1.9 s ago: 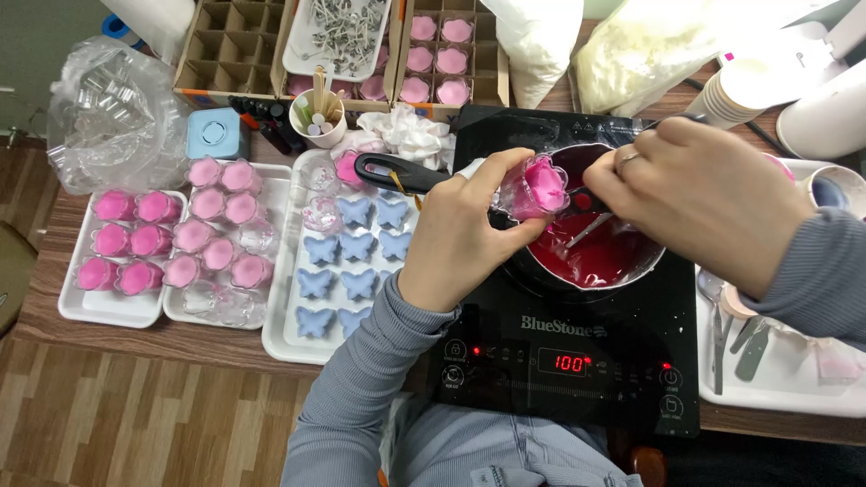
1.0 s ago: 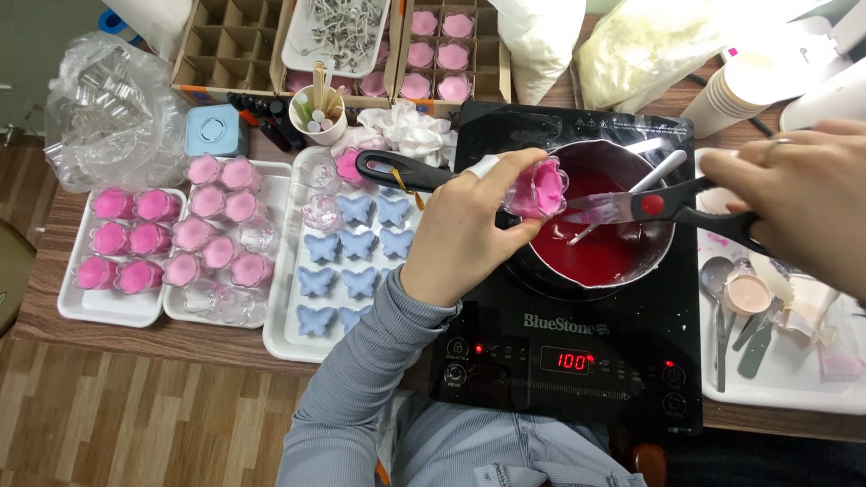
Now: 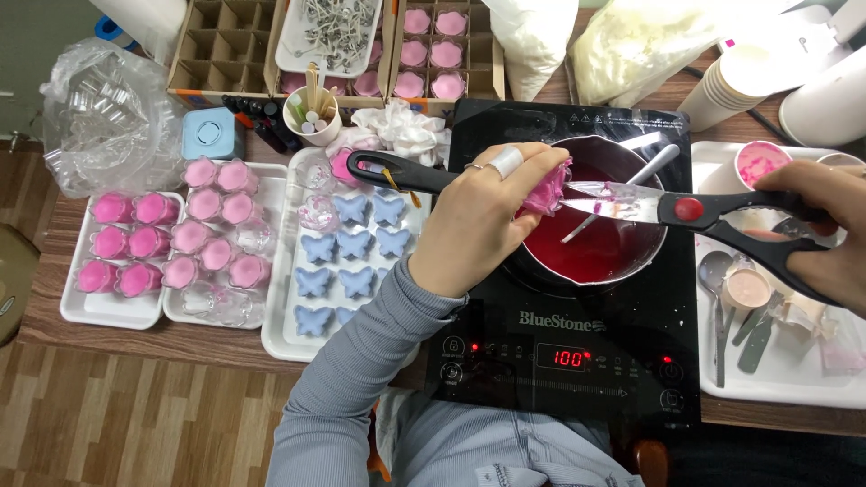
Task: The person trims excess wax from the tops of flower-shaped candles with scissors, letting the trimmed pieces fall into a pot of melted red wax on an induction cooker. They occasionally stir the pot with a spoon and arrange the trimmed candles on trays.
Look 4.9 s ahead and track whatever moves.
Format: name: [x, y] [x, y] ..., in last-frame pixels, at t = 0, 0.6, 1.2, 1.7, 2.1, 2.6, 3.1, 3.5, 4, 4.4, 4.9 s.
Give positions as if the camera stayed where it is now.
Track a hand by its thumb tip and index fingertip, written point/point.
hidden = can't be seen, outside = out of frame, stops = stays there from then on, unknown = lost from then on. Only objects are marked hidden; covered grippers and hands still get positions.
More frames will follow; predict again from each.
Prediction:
clear flower-shaped candle cup: [545, 187] [553, 190] [553, 187] [557, 192] [557, 193] [561, 193] [562, 194] [560, 195] [565, 195] [567, 191] [576, 194]
black-handled scissors with red pivot: [689, 210] [680, 213] [667, 209] [650, 210] [646, 211] [650, 214] [655, 217] [676, 221] [667, 217] [670, 216] [647, 215]
left hand: [533, 216]/[562, 150] [541, 223]/[566, 153] [541, 220]/[564, 149] [546, 224]/[568, 155] [542, 206]/[568, 164] [548, 192]/[569, 159] [542, 191]/[570, 157] [545, 182]/[561, 160] [553, 182]/[565, 160] [551, 177]/[558, 162] [554, 175]/[549, 181]
right hand: [741, 252]/[757, 201] [731, 253]/[748, 212] [719, 248]/[731, 202] [709, 244]/[717, 197] [713, 243]/[708, 203] [739, 266]/[723, 217] [705, 268]/[714, 223] [722, 274]/[736, 225] [725, 264]/[726, 214] [728, 265]/[734, 217] [706, 249]/[708, 205]

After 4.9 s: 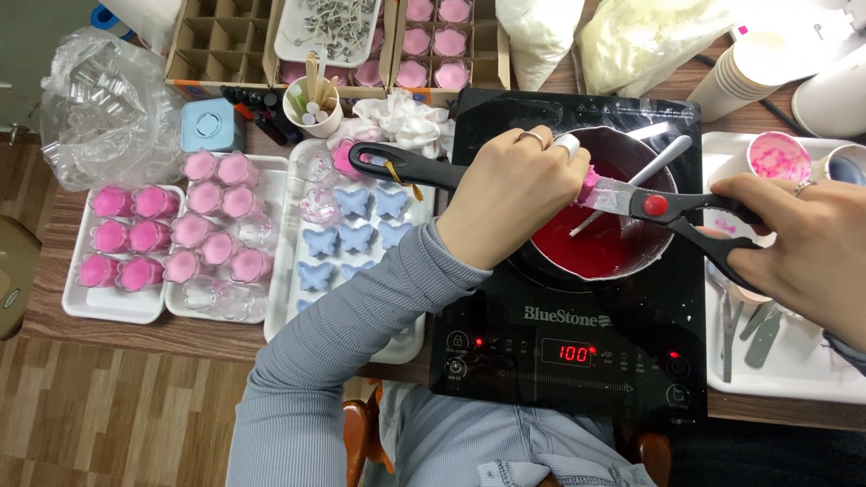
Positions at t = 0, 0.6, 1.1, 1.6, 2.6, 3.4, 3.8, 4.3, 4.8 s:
clear flower-shaped candle cup: [582, 185] [585, 184] [588, 192] [590, 200] [544, 166] [542, 170] [542, 169] [568, 186] [563, 184]
black-handled scissors with red pivot: [655, 206] [657, 204] [659, 209] [656, 206] [665, 192] [648, 233] [678, 222] [653, 225] [657, 217]
left hand: [559, 165]/[553, 172] [561, 165]/[546, 173] [585, 187]/[572, 191] [586, 160]/[572, 169] [541, 195]/[548, 121] [547, 198]/[547, 132] [537, 195]/[555, 134] [575, 208]/[588, 150] [561, 209]/[573, 145]
right hand: [716, 241]/[720, 196] [726, 240]/[724, 198] [727, 239]/[725, 198] [726, 229]/[746, 211] [723, 229]/[751, 203] [671, 295]/[705, 291] [690, 289]/[728, 265] [672, 294]/[715, 270] [674, 282]/[712, 265]

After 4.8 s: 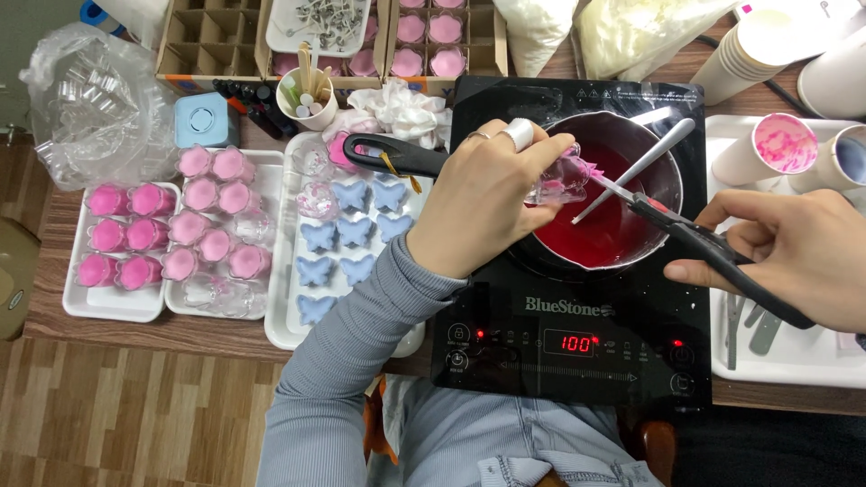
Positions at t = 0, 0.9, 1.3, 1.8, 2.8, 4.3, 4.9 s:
clear flower-shaped candle cup: [558, 177] [554, 177] [547, 174] [565, 177] [560, 164] [546, 160] [554, 170]
black-handled scissors with red pivot: [655, 210] [653, 215] [668, 207] [643, 226] [650, 201] [678, 211] [641, 212]
left hand: [556, 203]/[567, 138] [562, 207]/[566, 138] [557, 205]/[557, 140] [546, 192]/[586, 146] [532, 170]/[567, 127] [551, 195]/[557, 125] [553, 191]/[575, 136]
right hand: [672, 275]/[711, 257] [669, 280]/[711, 256] [679, 277]/[723, 256] [665, 292]/[702, 256] [671, 274]/[690, 264] [684, 281]/[710, 253] [647, 279]/[694, 247]

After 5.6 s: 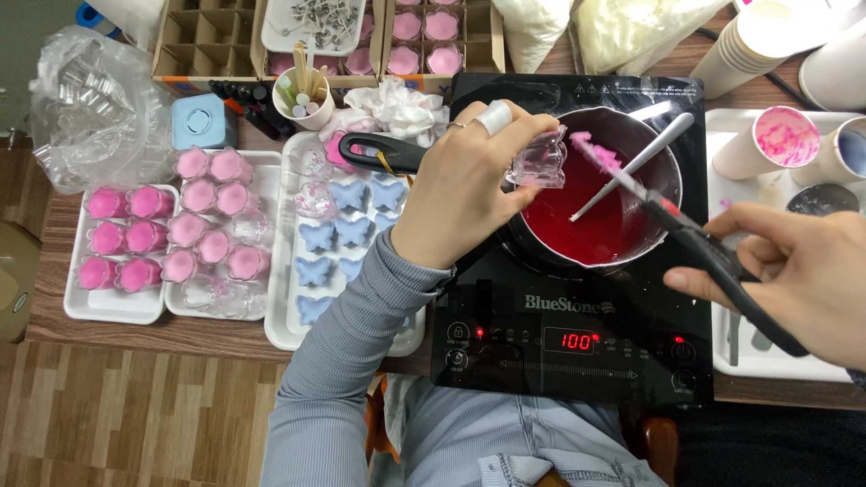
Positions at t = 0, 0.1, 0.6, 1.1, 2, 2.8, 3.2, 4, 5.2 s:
clear flower-shaped candle cup: [539, 160] [536, 160] [548, 165] [574, 180] [570, 185] [562, 165] [544, 143] [553, 148] [538, 178]
black-handled scissors with red pivot: [666, 210] [655, 218] [656, 206] [635, 224] [647, 214] [647, 220] [650, 223] [654, 230] [684, 189]
left hand: [536, 187]/[551, 123] [531, 183]/[553, 125] [534, 186]/[558, 127] [559, 173]/[580, 147] [556, 174]/[578, 152] [555, 165]/[582, 142] [545, 155]/[572, 145] [524, 159]/[559, 115] [546, 208]/[543, 152]
right hand: [671, 285]/[711, 264] [667, 289]/[706, 272] [661, 275]/[696, 266] [651, 286]/[684, 277] [663, 267]/[695, 273] [676, 268]/[692, 269] [680, 278]/[707, 274] [676, 295]/[720, 265] [740, 243]/[765, 191]

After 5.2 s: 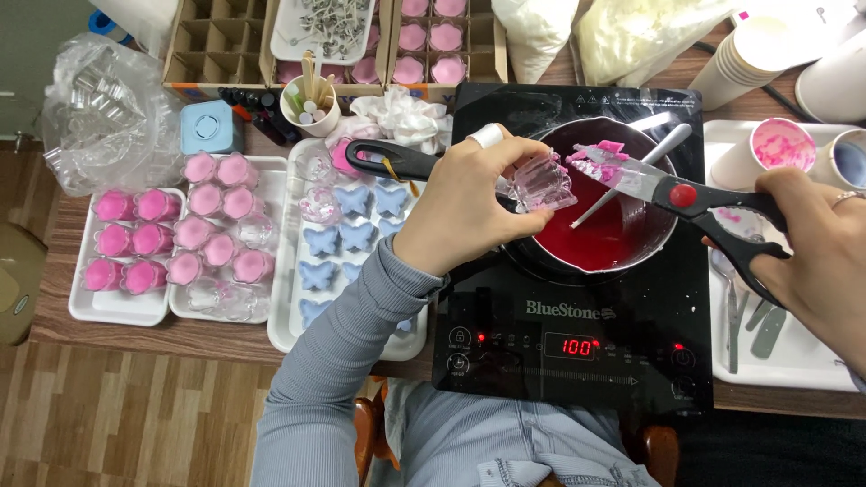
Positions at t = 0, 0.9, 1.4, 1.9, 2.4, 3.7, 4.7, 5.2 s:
clear flower-shaped candle cup: [540, 183] [544, 197] [547, 194] [541, 189] [550, 179] [555, 186] [545, 191] [472, 216]
black-handled scissors with red pivot: [682, 195] [672, 197] [671, 203] [705, 198] [698, 209] [659, 213] [667, 190] [673, 181]
left hand: [548, 212]/[545, 157] [547, 226]/[541, 178] [552, 222]/[543, 176] [543, 216]/[536, 172] [538, 204]/[537, 156] [551, 216]/[536, 159] [555, 228]/[534, 158] [489, 254]/[458, 197]
right hand: [738, 248]/[761, 197] [732, 246]/[765, 199] [711, 256]/[763, 207] [722, 263]/[790, 204] [718, 265]/[781, 217] [722, 254]/[739, 222] [716, 240]/[745, 202] unknown

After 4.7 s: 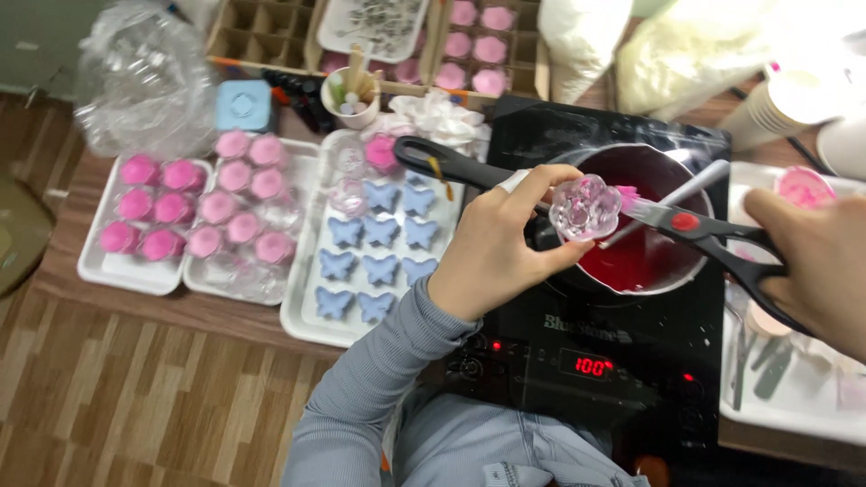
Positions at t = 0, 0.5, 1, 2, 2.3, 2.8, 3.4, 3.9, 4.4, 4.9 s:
clear flower-shaped candle cup: [583, 208] [505, 226] [527, 216] [581, 225] [583, 227] [470, 239] [266, 202] [288, 168] [289, 162] [266, 158]
black-handled scissors with red pivot: [683, 222] [686, 215] [689, 209] [616, 244] [617, 245] hidden hidden hidden [531, 234] [531, 234]
left hand: [589, 245]/[577, 176] [524, 263]/[499, 205] [545, 253]/[517, 182] [591, 262]/[571, 193] [592, 259]/[577, 196] [488, 264]/[442, 187] [287, 250]/[221, 219] [291, 235]/[226, 207] [295, 233]/[235, 205] [323, 262]/[292, 239]

